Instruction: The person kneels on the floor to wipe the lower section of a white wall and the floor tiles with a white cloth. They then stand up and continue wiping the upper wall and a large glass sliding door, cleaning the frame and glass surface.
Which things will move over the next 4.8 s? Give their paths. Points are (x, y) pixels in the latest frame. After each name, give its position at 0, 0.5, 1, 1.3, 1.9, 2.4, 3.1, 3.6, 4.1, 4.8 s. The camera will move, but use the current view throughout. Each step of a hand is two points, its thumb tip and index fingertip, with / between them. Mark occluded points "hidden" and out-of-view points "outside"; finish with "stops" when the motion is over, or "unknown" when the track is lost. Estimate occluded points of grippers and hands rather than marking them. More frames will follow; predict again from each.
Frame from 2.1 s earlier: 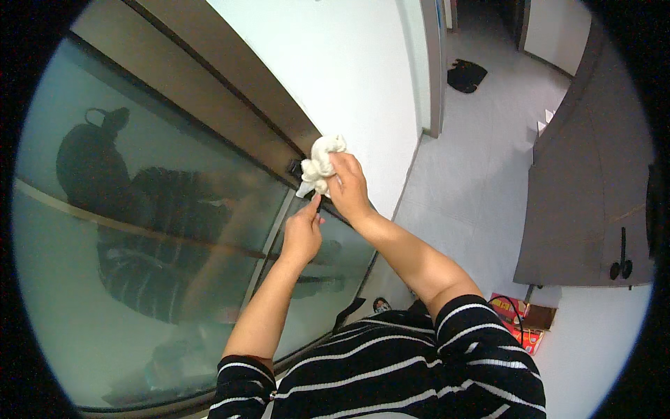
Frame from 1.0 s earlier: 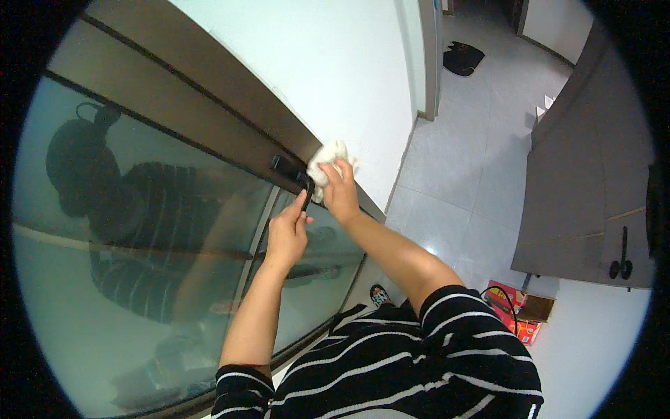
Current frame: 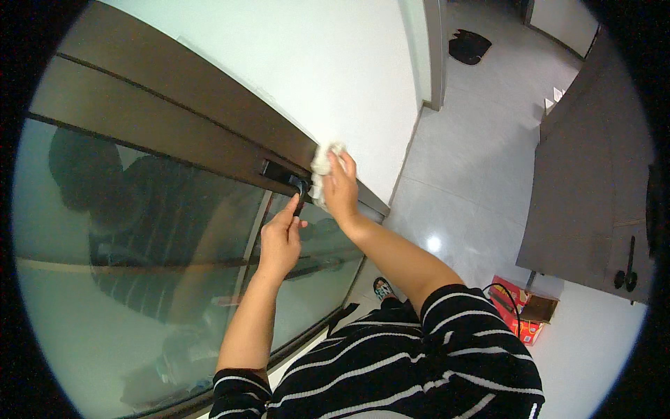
white cloth: (326, 170) (325, 221) (301, 243) (308, 197) (317, 202) (306, 200) (333, 216) (312, 228) (303, 251) (304, 247)
left hand: (294, 219)/(296, 194) (296, 227)/(291, 211) (281, 243)/(280, 234) (285, 243)/(283, 236) (286, 241)/(284, 235) (290, 241)/(287, 234) (288, 241)/(284, 235) (288, 242)/(286, 235) (281, 244)/(283, 235) (270, 243)/(281, 231)
right hand: (329, 173)/(332, 156) (330, 205)/(337, 198) (302, 219)/(303, 210) (308, 224)/(296, 206) (305, 192)/(297, 177) (310, 205)/(298, 192) (317, 195)/(313, 180) (312, 205)/(308, 214) (292, 223)/(300, 222) (289, 232)/(296, 230)

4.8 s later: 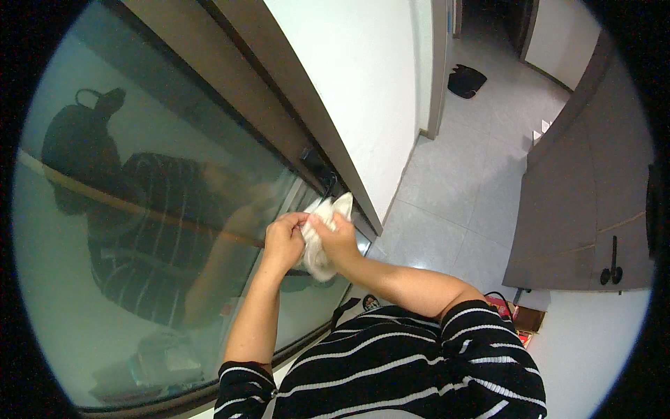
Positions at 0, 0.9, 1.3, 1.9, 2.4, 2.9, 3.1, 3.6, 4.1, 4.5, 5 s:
white cloth: (325, 234) (332, 226) (324, 248) (329, 164) (322, 158) (319, 199) (317, 167) (344, 197) (333, 198) (354, 208) (333, 210)
left hand: (294, 226)/(305, 215) (310, 225)/(311, 215) (311, 228)/(311, 218) (311, 224)/(311, 215) (313, 221)/(312, 214) (313, 223)/(312, 217) (316, 223)/(314, 214) (315, 223)/(314, 215) (315, 227)/(314, 218) stops
right hand: (313, 217)/(317, 218) (326, 233)/(326, 206) (322, 235)/(324, 218) (323, 183)/(318, 155) (317, 178)/(306, 160) (320, 190)/(311, 170) (321, 181)/(321, 162) (332, 179)/(331, 162) (331, 184)/(323, 165) (355, 190)/(348, 189) (333, 205)/(336, 185)

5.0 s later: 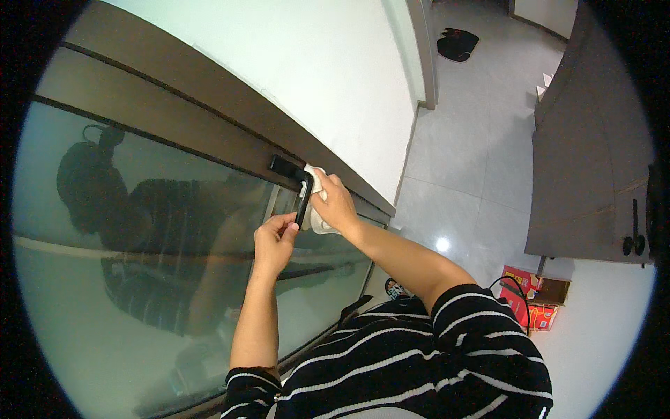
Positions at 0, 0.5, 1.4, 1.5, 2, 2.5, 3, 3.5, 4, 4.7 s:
white cloth: (316, 201) (334, 218) (329, 190) (318, 180) (248, 155) (230, 149) (207, 107) (316, 200) (321, 230) (330, 208)
right hand: (315, 197)/(317, 175) (325, 209)/(334, 199) (331, 194)/(323, 174) (324, 189)/(313, 168) (265, 174)/(245, 161) (241, 156)/(220, 128) (207, 85)/(187, 61) (321, 200)/(308, 178) (311, 231)/(299, 214) (326, 217)/(319, 200)

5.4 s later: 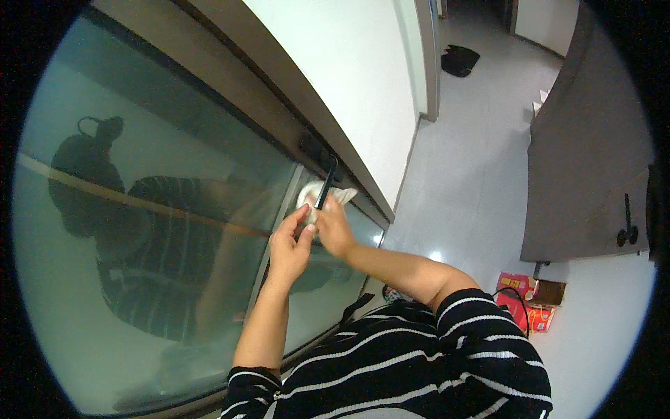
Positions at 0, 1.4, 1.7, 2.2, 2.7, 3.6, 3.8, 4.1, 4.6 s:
white cloth: (317, 199) (341, 195) (344, 209) (337, 166) (318, 150) (327, 165) (340, 203) (336, 185) (334, 192)
left hand: (309, 227)/(304, 208) (323, 187)/(318, 166) (317, 184)/(317, 167) (313, 182)/(322, 175) (312, 181)/(316, 181) (319, 184)/(328, 179) (321, 187)/(333, 173) (319, 192)/(328, 183) (314, 187)/(316, 182)
right hand: (313, 219)/(306, 209) (336, 189)/(342, 176) (344, 192)/(349, 180) (329, 148)/(326, 144) (303, 150)/(296, 132) (333, 167)/(329, 155) (351, 189)/(347, 182) (334, 187)/(339, 174) (334, 177)/(326, 181)

